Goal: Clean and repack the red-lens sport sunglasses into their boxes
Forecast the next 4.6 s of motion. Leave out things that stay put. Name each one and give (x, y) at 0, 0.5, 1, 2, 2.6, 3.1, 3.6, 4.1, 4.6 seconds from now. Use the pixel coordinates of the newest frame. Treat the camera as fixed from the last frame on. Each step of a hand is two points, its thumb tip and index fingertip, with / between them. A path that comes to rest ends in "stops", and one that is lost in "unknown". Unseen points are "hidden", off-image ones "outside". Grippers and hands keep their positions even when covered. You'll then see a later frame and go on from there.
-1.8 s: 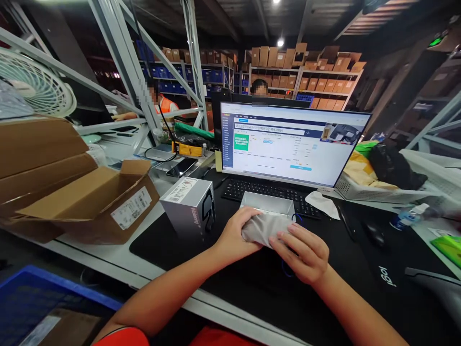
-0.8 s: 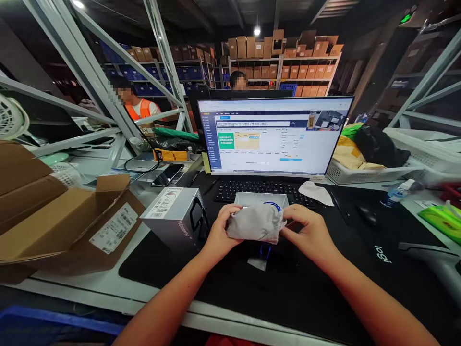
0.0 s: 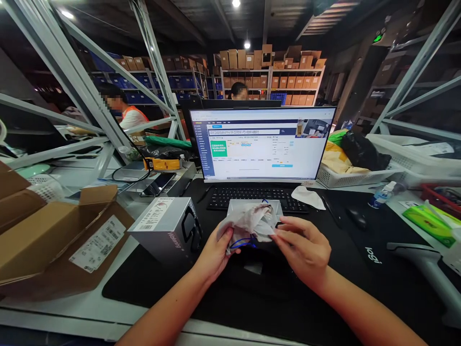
grey drawstring pouch: (249, 222) (253, 232) (254, 220) (251, 222) (252, 230) (252, 230) (221, 235) stops
red-lens sport sunglasses: hidden hidden (289, 215) (296, 206) (290, 214) (286, 213) (280, 210) (287, 222) (296, 228)
left hand: (235, 226)/(234, 222) (244, 247)/(233, 229) (225, 220)/(225, 218) (255, 245)/(253, 229) (240, 253)/(248, 243) (255, 258)/(249, 238) (267, 235)/(259, 189) (279, 234)/(276, 232) (285, 238)/(280, 241)
right hand: (277, 237)/(272, 235) (275, 232)/(276, 234) (285, 218)/(279, 218) (317, 202)/(314, 196) (301, 204)/(298, 196) (299, 204)/(295, 198) (298, 201)/(294, 196) (301, 214)/(299, 207) (335, 220)/(330, 212)

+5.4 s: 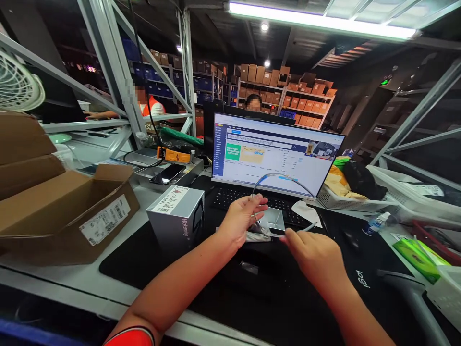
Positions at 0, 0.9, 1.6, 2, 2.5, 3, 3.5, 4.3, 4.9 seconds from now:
red-lens sport sunglasses: (264, 216) (290, 221) (292, 228) (297, 224) (295, 229) (310, 249) (320, 270) (351, 316) (342, 267)
small spray bottle: (377, 223) (377, 223) (377, 223) (377, 223) (377, 223) (382, 217) (460, 251) outside outside
left hand: (265, 193)/(265, 202) (276, 225)/(282, 204) (281, 227)/(287, 215) (286, 222)/(290, 217) (298, 219)/(301, 222) (311, 249)/(324, 265) (322, 270)/(337, 292) (354, 315)/(372, 345) (348, 278)/(341, 276)
right hand: (288, 235)/(291, 231) (328, 219)/(321, 218) (325, 223)/(316, 221) (332, 224)/(325, 228) unknown

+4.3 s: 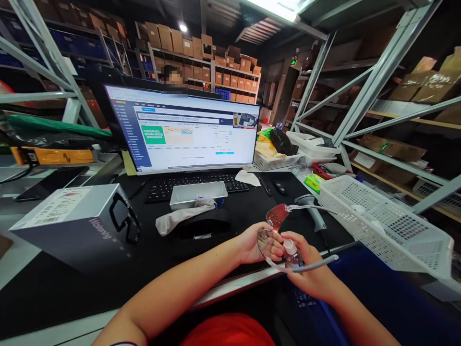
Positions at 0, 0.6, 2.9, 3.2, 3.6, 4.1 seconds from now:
red-lens sport sunglasses: (271, 231) (262, 203) (256, 203) (257, 201) (263, 204) (252, 197)
small spray bottle: (292, 255) (335, 252) (290, 170) stops
white cleaning tissue: hidden hidden hidden hidden (293, 168) (278, 192)
left hand: (273, 229)/(282, 239) (266, 208)/(263, 210) (247, 202)/(256, 194) (247, 201)/(254, 194) (252, 202)/(261, 194) (241, 194)/(253, 186)
right hand: (291, 262)/(282, 236) (327, 250)/(331, 228) unknown

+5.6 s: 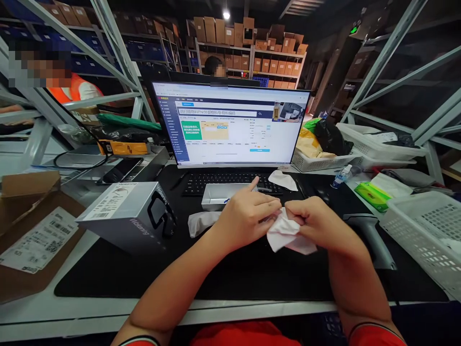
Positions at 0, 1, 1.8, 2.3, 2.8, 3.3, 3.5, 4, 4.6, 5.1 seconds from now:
red-lens sport sunglasses: (275, 213) (273, 213) (276, 213) (270, 194) (249, 183) (259, 187) (259, 181) (255, 184) (251, 183) (256, 188)
white cleaning tissue: (288, 234) (288, 222) (287, 229) (335, 165) (269, 190) (287, 190) (279, 188) (269, 187) (268, 191) (284, 197)
left hand: (274, 214)/(282, 210) (270, 208)/(279, 205) (272, 213)/(281, 213) (257, 195)/(265, 187) (247, 186)/(247, 174) (253, 192)/(262, 179) (251, 188)/(257, 175) (249, 187)/(256, 175) (248, 188)/(255, 174) (240, 188)/(253, 174)
right hand: (298, 224)/(307, 225) (282, 218)/(308, 220) (276, 220)/(300, 223) (337, 164)/(353, 177) (256, 195)/(274, 210) (283, 174)/(302, 186) (285, 175)/(290, 191) (261, 189)/(284, 201) (257, 192)/(272, 199) (288, 184)/(303, 184)

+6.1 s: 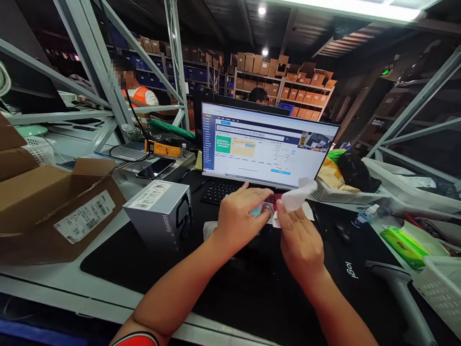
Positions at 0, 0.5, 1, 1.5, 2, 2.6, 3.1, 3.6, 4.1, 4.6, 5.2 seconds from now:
red-lens sport sunglasses: (271, 205) (279, 213) (281, 210) (271, 199) (277, 206) (282, 203) (278, 208) (279, 208) (281, 208) (278, 207) (281, 204)
white cleaning tissue: (297, 197) (305, 197) (329, 228) (288, 203) (296, 203) (304, 203) (299, 211) (299, 209) (303, 210) (303, 210) (318, 208)
left hand: (263, 203)/(276, 195) (271, 209)/(284, 204) (268, 208)/(282, 201) (260, 202)/(272, 192) (269, 207)/(282, 200) (267, 206)/(280, 198) (272, 207)/(282, 197) (271, 208)/(282, 196) (271, 208)/(281, 196) stops
right hand: (282, 224)/(279, 205) (306, 211)/(300, 203) (334, 220)/(352, 212) (295, 215)/(288, 198) (298, 205)/(298, 197) (315, 202)/(310, 197) (294, 206)/(286, 199) (293, 207)/(290, 202) (297, 208)/(295, 202) (301, 212)/(301, 202) (311, 208)/(312, 203)

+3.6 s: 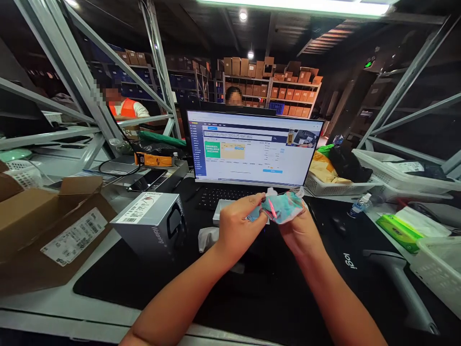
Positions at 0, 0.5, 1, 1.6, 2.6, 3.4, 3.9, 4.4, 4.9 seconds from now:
red-lens sport sunglasses: (267, 208) (269, 208) (266, 207) (269, 204) (272, 217) (273, 229) (267, 192) (286, 209) (282, 200)
white cleaning tissue: (285, 207) (289, 208) (288, 208) (302, 204) (311, 201) (286, 219) (281, 209) (304, 210) (282, 213)
left hand: (260, 208)/(268, 195) (260, 209)/(267, 196) (257, 209)/(264, 196) (256, 208)/(264, 196) (259, 210)/(273, 203) (264, 213)/(270, 188) (276, 229)/(268, 202) (263, 225)/(284, 215) (277, 218)/(275, 211)
right hand: (279, 206)/(277, 201) (283, 206)/(282, 200) (285, 210)/(287, 200) (295, 204)/(298, 200) (325, 199)/(329, 191) (284, 226)/(300, 226) (269, 220)/(290, 221) (296, 208)/(316, 214) (273, 213)/(295, 230)

